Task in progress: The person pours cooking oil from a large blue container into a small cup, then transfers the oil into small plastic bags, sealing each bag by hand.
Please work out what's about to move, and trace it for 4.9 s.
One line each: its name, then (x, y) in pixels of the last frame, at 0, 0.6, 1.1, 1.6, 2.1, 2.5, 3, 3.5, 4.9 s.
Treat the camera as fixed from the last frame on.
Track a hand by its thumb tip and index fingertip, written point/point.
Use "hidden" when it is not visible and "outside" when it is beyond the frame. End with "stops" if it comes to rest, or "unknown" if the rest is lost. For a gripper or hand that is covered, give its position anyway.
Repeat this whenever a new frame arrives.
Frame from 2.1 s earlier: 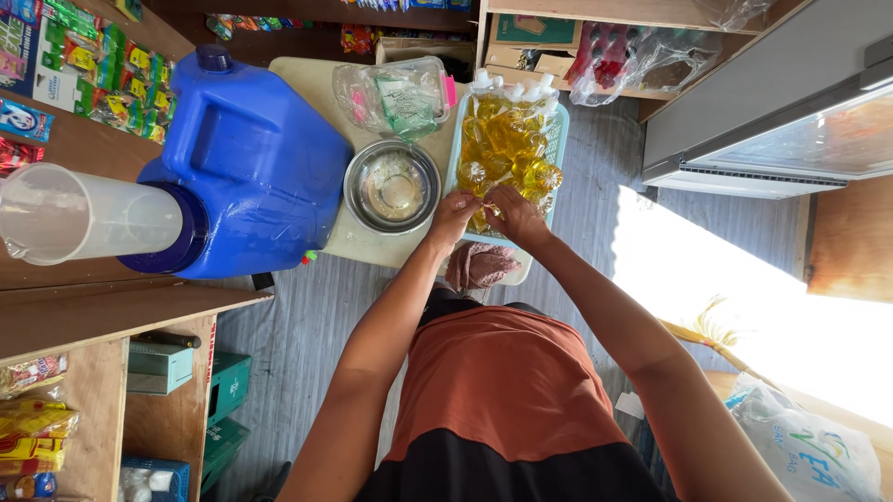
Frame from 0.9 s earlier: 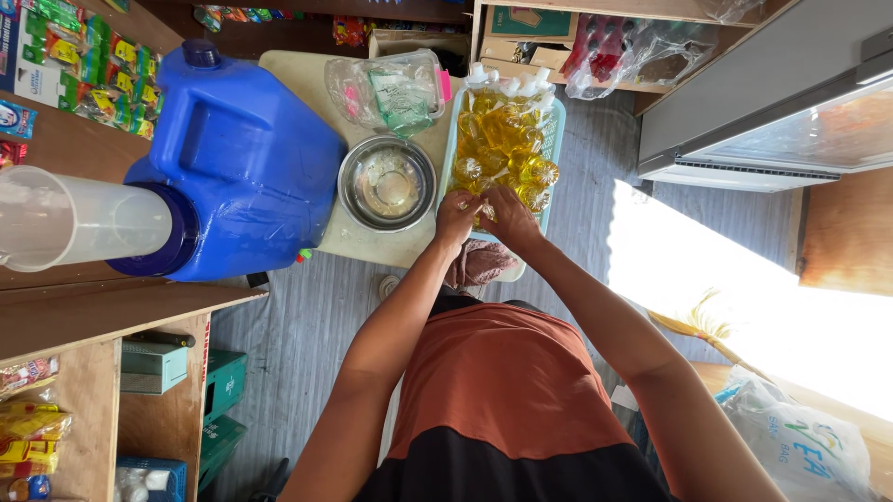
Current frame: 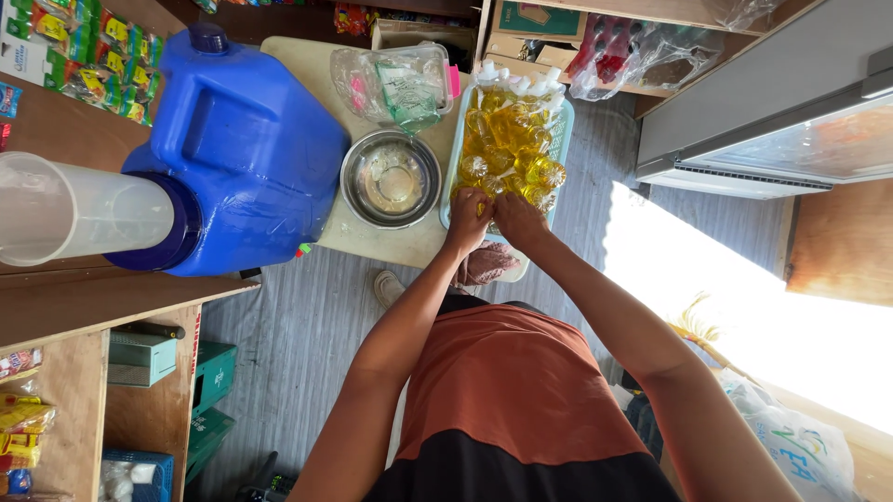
small oil-filled plastic bag: (486, 209) (488, 208) (482, 204) (484, 205) (488, 204) (492, 204) (496, 204) (496, 203) (530, 219)
left hand: (493, 205)/(487, 203) (489, 201)/(490, 191) (489, 198)/(486, 196) (493, 203)/(486, 194) (494, 204)/(491, 195) (497, 204)/(495, 194) (497, 204)/(498, 196) (502, 206)/(501, 195) (538, 231)/(521, 207)
right hand: (494, 210)/(501, 206) (494, 199)/(492, 204) (490, 196)/(488, 207) (493, 198)/(492, 209) (496, 199)/(496, 206) (497, 200)/(503, 204) (503, 199)/(508, 210) (494, 199)/(491, 199) (531, 211)/(532, 208)

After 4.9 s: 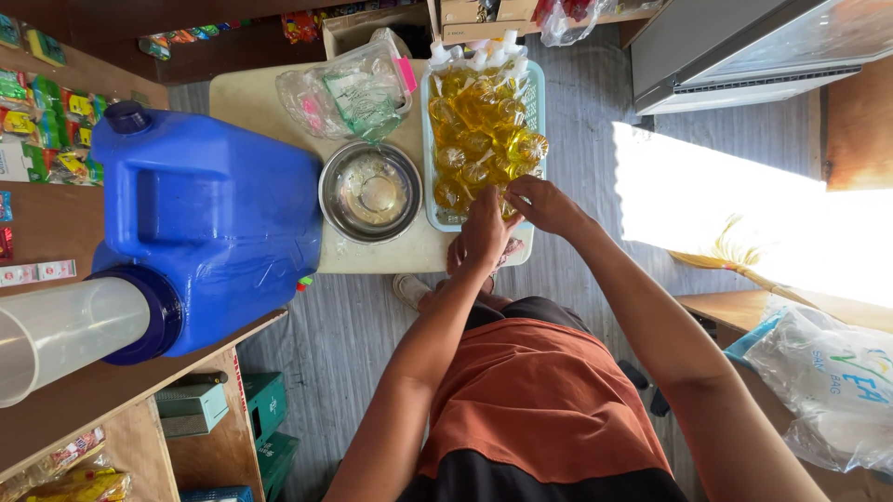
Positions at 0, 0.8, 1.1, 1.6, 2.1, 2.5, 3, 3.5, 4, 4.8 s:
empty clear plastic bag: hidden hidden hidden hidden hidden hidden hidden hidden (338, 89) (321, 226)
left hand: (523, 214)/(497, 194) (518, 217)/(497, 186) (460, 196)/(445, 183) (474, 212)/(463, 190) (474, 209)/(467, 203) (457, 196)/(447, 187) (324, 95)/(310, 85) (360, 98)/(353, 83) (330, 88)/(328, 90) (238, 249)/(257, 243)
right hand: (507, 199)/(508, 194) (514, 199)/(524, 179) (518, 217)/(527, 190) (524, 218)/(511, 199) (522, 216)/(506, 199) (498, 218)/(494, 196) (445, 206)/(442, 191) (432, 196)/(428, 181) (438, 192)/(435, 179) (389, 208)/(379, 212)

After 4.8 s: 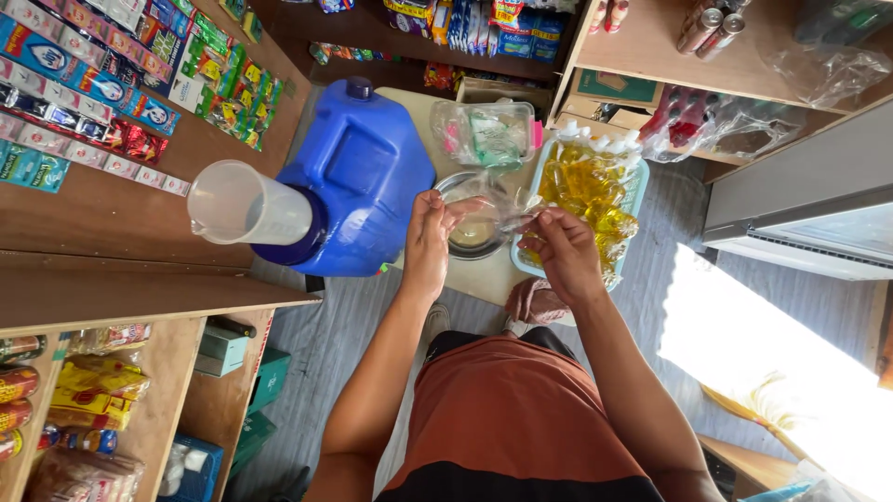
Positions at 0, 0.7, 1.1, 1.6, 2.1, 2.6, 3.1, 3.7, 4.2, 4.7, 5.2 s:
empty clear plastic bag: (495, 209) (448, 247) (435, 266) (463, 299) (423, 308) (413, 324) (414, 326) (411, 334) (411, 322) (406, 326) (404, 334)
left hand: (436, 200)/(448, 202) (378, 234)/(375, 220) (366, 246)/(364, 229) (398, 327)/(354, 284) (409, 310)/(412, 297) (395, 318)/(396, 306) (393, 316)/(397, 308) (398, 302)/(403, 289) (393, 307)/(379, 289) (392, 313)/(398, 297) (380, 327)/(392, 284)
right hand: (546, 218)/(538, 218) (510, 262)/(504, 261) (502, 281)/(498, 275) (489, 287)/(486, 278) (462, 309)/(444, 290) (434, 324)/(434, 316) (436, 313)/(434, 308) (444, 314)/(442, 317) (421, 320)/(422, 296) (424, 317)/(423, 310) (423, 319)/(419, 308)

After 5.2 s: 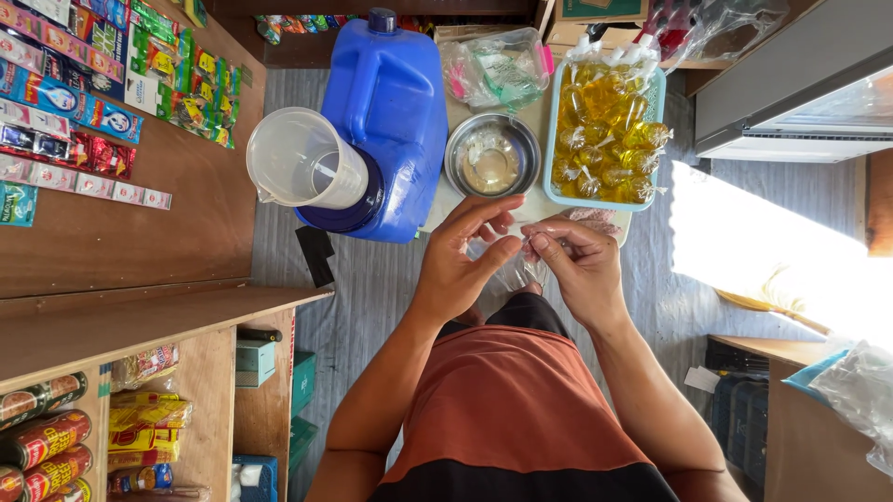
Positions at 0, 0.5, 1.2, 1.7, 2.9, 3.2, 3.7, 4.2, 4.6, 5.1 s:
empty clear plastic bag: (518, 261) (525, 257) (552, 195) (618, 12) (534, 41) hidden hidden hidden hidden hidden
pink patterned cloth: (593, 220) (593, 220) (593, 220) (593, 220) (593, 220) (593, 220) (588, 207) (571, 277) (591, 214) (578, 214)
left hand: (520, 244)/(520, 198) (529, 246)/(523, 235) (541, 167)/(548, 160) (515, 69)/(511, 52) (543, 126)/(533, 119) (544, 146)/(533, 141) (571, 213)/(564, 200) (611, 237)/(599, 231) (574, 214)/(565, 197) (543, 229)/(557, 206)
right hand: (536, 239)/(527, 230) (537, 243)/(532, 233) (578, 188)/(570, 182) (638, 27)/(636, 22) (529, 65)/(528, 55) (530, 59)/(534, 29) (619, 165)/(614, 160) (601, 236)/(578, 231) (597, 224)/(610, 207) (574, 219)/(581, 204)

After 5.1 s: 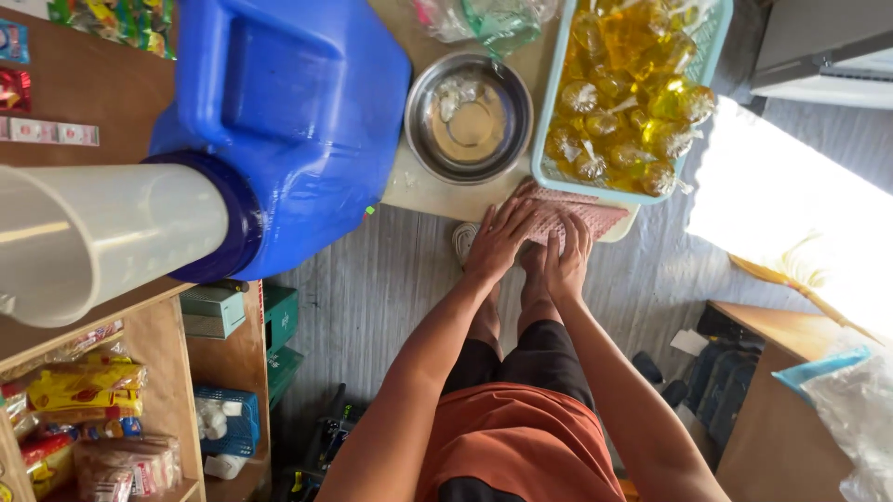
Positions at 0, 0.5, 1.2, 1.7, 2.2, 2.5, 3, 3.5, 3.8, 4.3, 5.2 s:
pink patterned cloth: (564, 218) (480, 205) (406, 181) (489, 258) (493, 254) (461, 243) (487, 266) (469, 268) (481, 240) (469, 227) (514, 236)
left hand: (516, 235)/(536, 209) (420, 239)/(426, 213) (387, 305)/(376, 290) (436, 278)/(447, 256) (468, 288)/(459, 254) (469, 293)/(450, 269) (501, 317)/(509, 335) (455, 288)/(477, 280) (464, 268)/(483, 274) (466, 256)/(466, 248) (493, 233)/(500, 234)
right hand: (552, 233)/(564, 214) (447, 246)/(443, 214) (393, 216)/(367, 200) (463, 299)/(454, 285) (481, 285)/(469, 263) (484, 285)/(464, 273) (521, 275)/(505, 271) (505, 316)/(508, 278) (485, 311)/(496, 269) (491, 302)/(486, 272) (546, 246)/(561, 260)

